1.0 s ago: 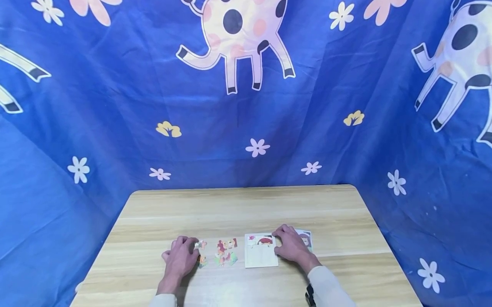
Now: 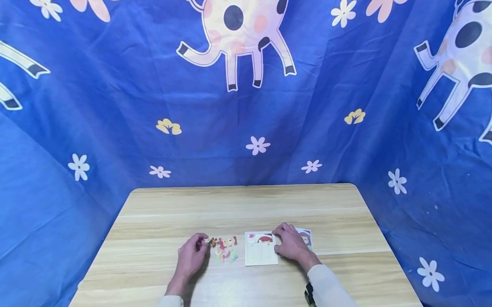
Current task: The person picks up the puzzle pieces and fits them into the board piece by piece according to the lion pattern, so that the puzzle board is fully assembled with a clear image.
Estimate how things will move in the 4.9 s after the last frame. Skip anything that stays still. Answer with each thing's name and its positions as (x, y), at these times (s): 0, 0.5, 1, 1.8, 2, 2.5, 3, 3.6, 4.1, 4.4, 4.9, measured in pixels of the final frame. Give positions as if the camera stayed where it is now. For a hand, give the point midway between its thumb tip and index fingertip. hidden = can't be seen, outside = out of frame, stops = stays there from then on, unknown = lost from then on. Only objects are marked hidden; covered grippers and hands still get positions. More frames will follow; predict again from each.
puzzle piece with lion tail and leaves: (211, 242) (220, 243) (231, 244) (250, 249) stops
left hand: (193, 242) (204, 243) (215, 245) (232, 247) (235, 247) (235, 244) (237, 247) (237, 248) (228, 243) (221, 242) (210, 241)

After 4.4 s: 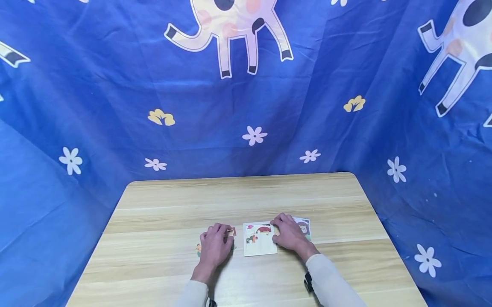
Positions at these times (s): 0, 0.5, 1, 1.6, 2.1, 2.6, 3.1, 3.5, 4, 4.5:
puzzle piece with red lion mane: (219, 234) (219, 234) (219, 233) (219, 233) (222, 233) (231, 233) (245, 236) (252, 237) (258, 239) (258, 238)
left hand: (218, 234) (208, 233) (207, 232) (207, 233) (208, 232) (217, 229) (231, 232) (240, 234) (245, 232) (244, 235)

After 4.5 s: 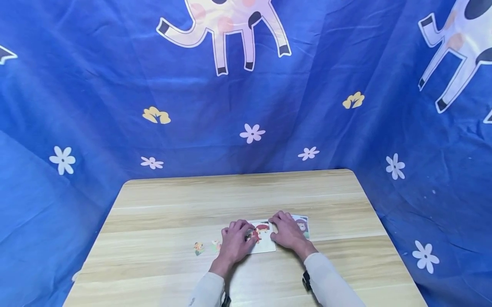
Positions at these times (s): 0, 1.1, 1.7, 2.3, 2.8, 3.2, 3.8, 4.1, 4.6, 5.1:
puzzle piece with lion face: (229, 230) (229, 230) (229, 230) (229, 230) (229, 230) (229, 230) (229, 229) (230, 228) (236, 229) (248, 232)
left hand: (242, 234) (243, 233) (243, 233) (241, 233) (218, 233) (214, 230) (214, 230) (215, 229) (220, 229) (233, 232)

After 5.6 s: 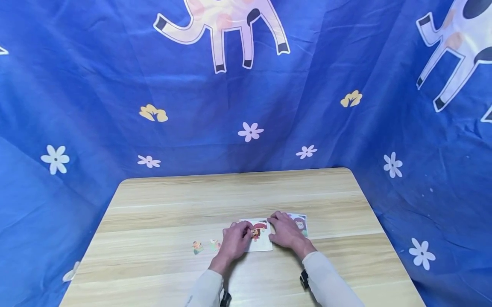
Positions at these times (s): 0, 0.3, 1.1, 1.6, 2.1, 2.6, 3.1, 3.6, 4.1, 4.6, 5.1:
left hand: (240, 232) (243, 232) (247, 230) (248, 232) (248, 233) (247, 233) (248, 231) (235, 231) (223, 237) (212, 242) (200, 247)

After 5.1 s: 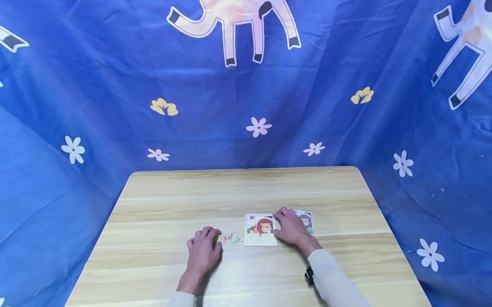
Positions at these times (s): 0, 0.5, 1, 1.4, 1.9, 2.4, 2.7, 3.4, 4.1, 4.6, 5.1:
orange and green corner puzzle piece: hidden hidden (203, 239) (204, 238) (213, 239) (224, 238) (231, 236) (243, 237) (251, 236) stops
left hand: (207, 240) (194, 240) (189, 240) (191, 239) (198, 238) (209, 237) (216, 235) (229, 234) (237, 233) (237, 233) (239, 236)

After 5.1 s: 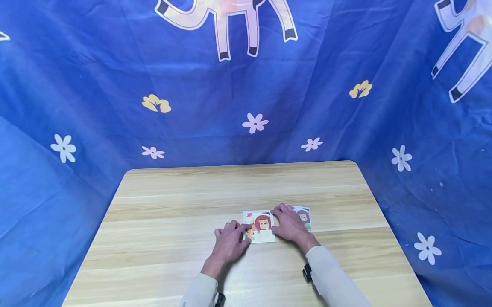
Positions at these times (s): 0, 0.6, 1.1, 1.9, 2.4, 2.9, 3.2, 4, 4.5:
puzzle piece with lion paws and grass: (220, 236) (220, 236) (220, 236) (220, 236) (220, 236) (218, 236) (218, 237) (221, 237) (231, 234)
left hand: (237, 234) (237, 234) (236, 234) (217, 233) (207, 234) (203, 237) (203, 238) (205, 236) (217, 235)

